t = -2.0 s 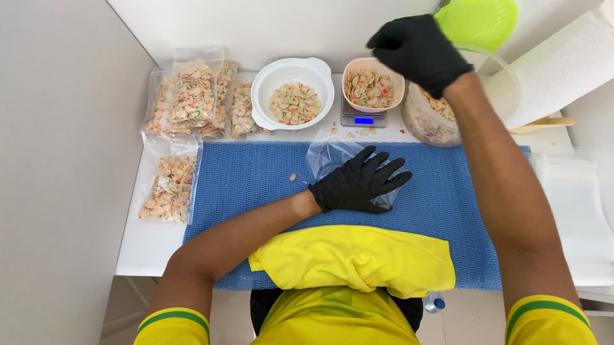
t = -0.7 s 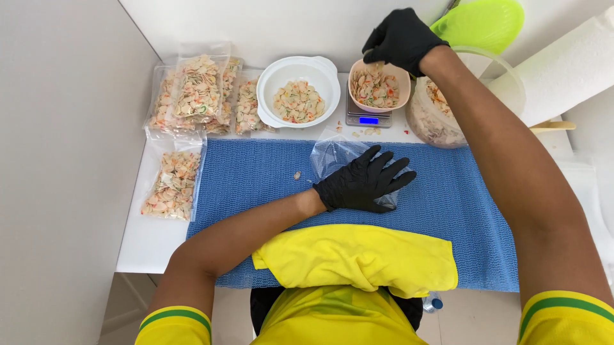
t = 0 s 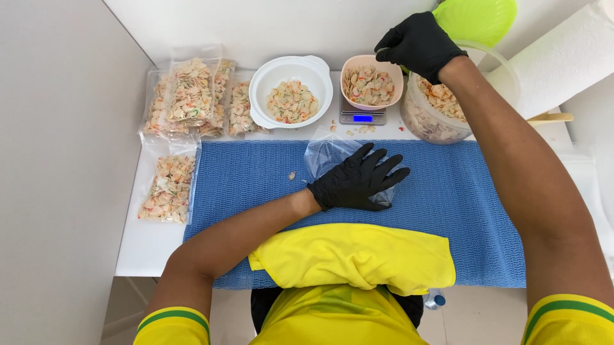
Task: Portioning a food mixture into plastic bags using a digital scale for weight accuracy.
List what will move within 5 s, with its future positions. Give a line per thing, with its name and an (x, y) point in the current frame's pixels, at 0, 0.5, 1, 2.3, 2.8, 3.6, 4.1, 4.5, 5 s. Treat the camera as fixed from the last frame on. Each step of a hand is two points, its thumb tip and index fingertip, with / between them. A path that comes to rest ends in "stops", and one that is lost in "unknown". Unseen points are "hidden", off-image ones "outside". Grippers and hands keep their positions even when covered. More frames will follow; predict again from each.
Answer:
small pink bowl of food mixture: (371, 83) (371, 83) (371, 83) (373, 84) (364, 138) (359, 157) stops
clear plastic bag: (342, 165) (342, 165) (342, 165) (236, 70) (249, 76) (331, 123) (311, 139) (315, 136) (321, 140)
left hand: (391, 206)/(408, 171) (393, 205)/(408, 170) (391, 206)/(408, 170) (206, 39)/(227, 1) (238, 46)/(255, 22) (356, 145)/(367, 89) (351, 139)/(359, 97) (288, 19)/outside (347, 164)/(342, 107)
right hand: (377, 54)/(381, 50) (392, 50)/(395, 44) (429, 45)/(433, 38) (379, 116)/(373, 111) (376, 177)/(362, 166) (341, 156)/(342, 137) (335, 140)/(341, 137) (342, 139)/(349, 131) (337, 145)/(349, 141)

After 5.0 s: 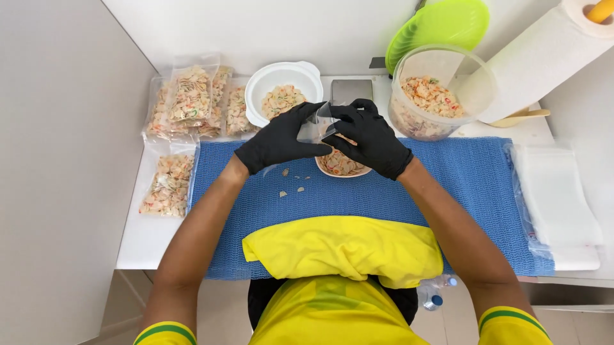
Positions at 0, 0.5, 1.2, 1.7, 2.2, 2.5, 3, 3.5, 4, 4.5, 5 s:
left hand: (333, 154)/(328, 102) (326, 166)/(319, 102) (329, 155)/(321, 108) stops
right hand: (323, 137)/(334, 133) (337, 154)/(337, 140) (345, 117)/(344, 114) (349, 136)/(347, 133) (339, 154)/(339, 146) (343, 158)/(343, 147) (349, 133)/(350, 131) (342, 125)/(339, 121) (344, 146)/(344, 145) (345, 150)/(346, 141) (345, 123)/(346, 120)

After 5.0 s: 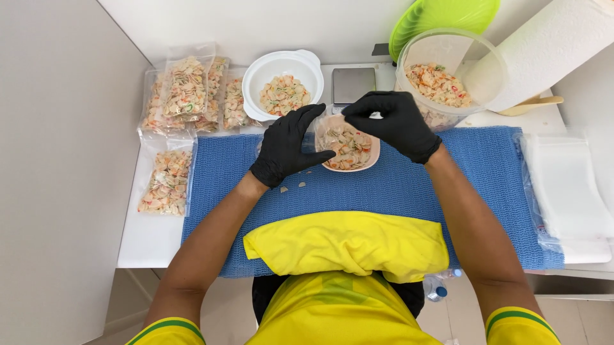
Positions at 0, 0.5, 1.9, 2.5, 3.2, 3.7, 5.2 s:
clear plastic bag: (316, 136) (315, 133) (315, 133) (314, 133) (311, 131) (282, 115) (318, 137)
left hand: (334, 153)/(324, 104) (333, 151)/(320, 100) (333, 150)/(321, 101) (333, 151)/(322, 102) (330, 148)/(315, 97) (297, 133)/(290, 83) (339, 156)/(326, 107)
right hand: (348, 118)/(349, 115) (346, 143)/(343, 139) (349, 141)/(345, 135) (346, 145)/(343, 140) (348, 122)/(346, 113) (346, 142)/(343, 137) (342, 119)/(342, 111)

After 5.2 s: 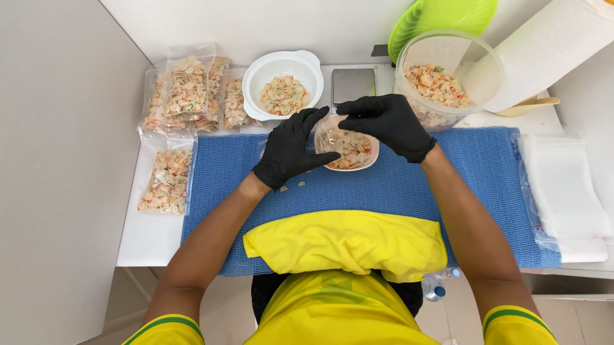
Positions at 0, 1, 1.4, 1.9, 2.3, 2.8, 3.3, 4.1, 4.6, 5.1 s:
clear plastic bag: (319, 136) (315, 134) (316, 136) (316, 135) (317, 136) (316, 134) (316, 132) (316, 135) (271, 120) (318, 135)
left hand: (339, 154)/(327, 106) (335, 150)/(322, 101) (337, 154)/(325, 105) (337, 152)/(325, 105) (336, 153)/(324, 104) (335, 151)/(323, 104) (335, 152)/(322, 103) (336, 152)/(323, 103) (285, 111)/(275, 74) (335, 152)/(325, 106)
right hand: (343, 117)/(342, 109) (349, 135)/(348, 126) (353, 135)/(350, 129) (342, 149)/(338, 141) (347, 116)/(345, 109) (344, 146)/(343, 142) (348, 120)/(346, 118) (349, 121)/(344, 114) (341, 144)/(341, 130) (352, 132)/(353, 130)

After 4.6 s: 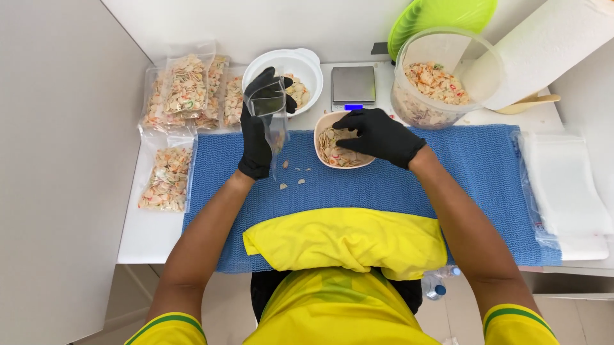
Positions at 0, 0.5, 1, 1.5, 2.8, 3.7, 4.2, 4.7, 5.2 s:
clear plastic bag: (272, 118) (318, 134) (315, 131) (315, 132) (316, 132) (318, 133) (317, 133) (272, 120) (315, 131)
left hand: (286, 109)/(275, 73) (335, 150)/(325, 104) (333, 148)/(322, 102) (335, 149)/(324, 102) (335, 149)/(323, 102) (336, 151)/(325, 104) (335, 151)/(324, 103) (268, 115)/(279, 73) (334, 150)/(324, 101)
right hand: (341, 142)/(341, 129) (352, 130)/(353, 128) (346, 141)/(344, 136) (348, 123)/(346, 118) (348, 127)/(347, 124) (344, 119)/(342, 111) (348, 143)/(343, 138) (348, 132)/(345, 127) (338, 150)/(339, 146)

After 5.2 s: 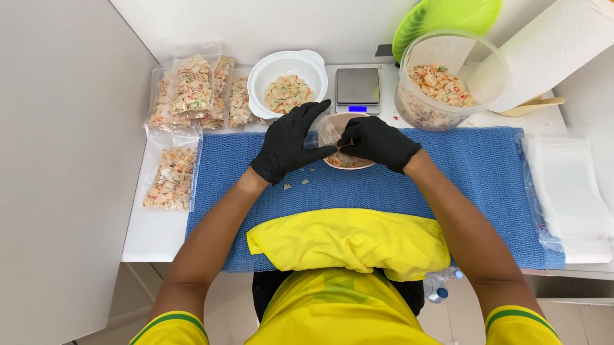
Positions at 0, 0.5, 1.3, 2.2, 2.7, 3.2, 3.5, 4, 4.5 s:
right hand: (341, 150)/(342, 146) (350, 117)/(350, 113) (350, 115)/(349, 109) (357, 133)/(355, 130) (352, 118)/(352, 113) (353, 133)/(352, 128) (349, 119)/(348, 116) (353, 130)/(351, 128) (347, 148)/(344, 141)

